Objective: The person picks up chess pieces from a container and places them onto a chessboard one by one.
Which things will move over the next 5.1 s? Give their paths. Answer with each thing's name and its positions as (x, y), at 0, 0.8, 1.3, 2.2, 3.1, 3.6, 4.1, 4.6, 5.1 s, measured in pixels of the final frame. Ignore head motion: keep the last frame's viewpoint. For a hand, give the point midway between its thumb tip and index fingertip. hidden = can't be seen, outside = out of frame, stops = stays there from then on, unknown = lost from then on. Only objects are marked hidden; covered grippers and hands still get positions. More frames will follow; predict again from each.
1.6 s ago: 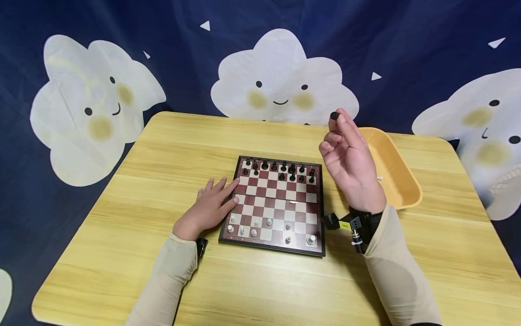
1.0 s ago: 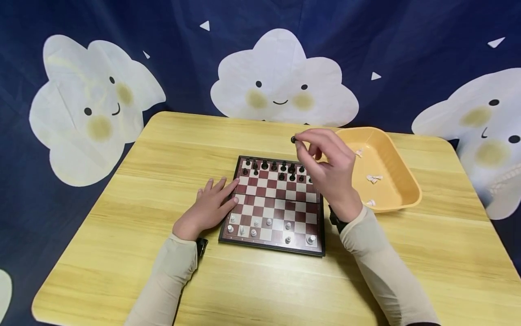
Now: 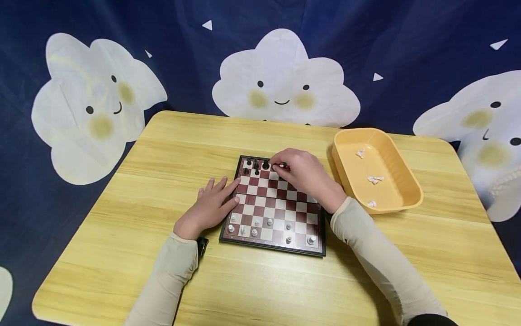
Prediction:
black chess pawn: (274, 167) (263, 174) stops
right hand: (271, 165) (262, 173) (262, 172) (260, 173) (261, 171) (331, 160) (363, 186) (362, 203) (350, 189)

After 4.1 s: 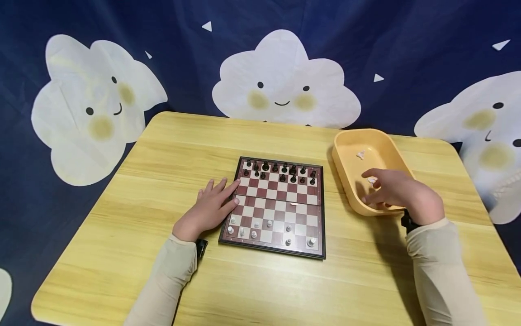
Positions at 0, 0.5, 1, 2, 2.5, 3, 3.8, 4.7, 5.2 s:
black chess pawn: hidden hidden hidden (357, 190) (358, 178) (350, 170) (354, 162) stops
right hand: (363, 188) (362, 205) (350, 191) (356, 193) (354, 179) (349, 169) (352, 161) stops

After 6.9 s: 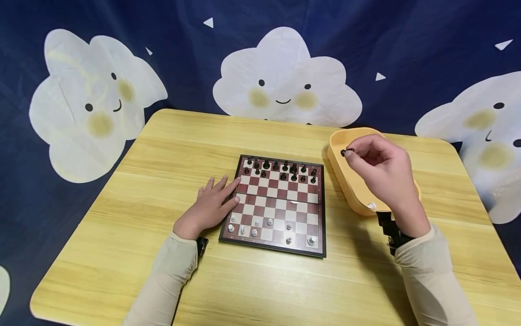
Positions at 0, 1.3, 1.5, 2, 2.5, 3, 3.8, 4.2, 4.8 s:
black chess pawn: (347, 152) (339, 143) (333, 145) (296, 151) (282, 160) (274, 169) (274, 173) stops
right hand: (349, 152) (344, 143) (337, 144) (300, 150) (283, 157) (274, 166) (273, 169) stops

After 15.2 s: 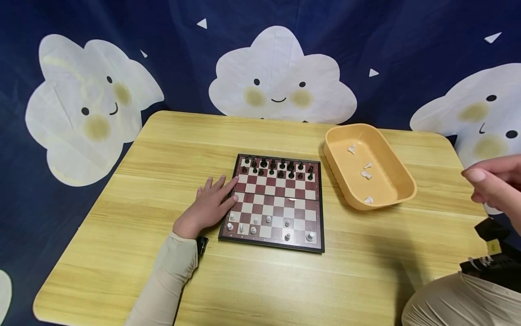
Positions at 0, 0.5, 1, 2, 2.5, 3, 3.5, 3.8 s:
white chess pawn: (368, 166) (368, 166) (368, 166) (368, 166) (368, 166) (368, 156) (368, 146) (368, 138)

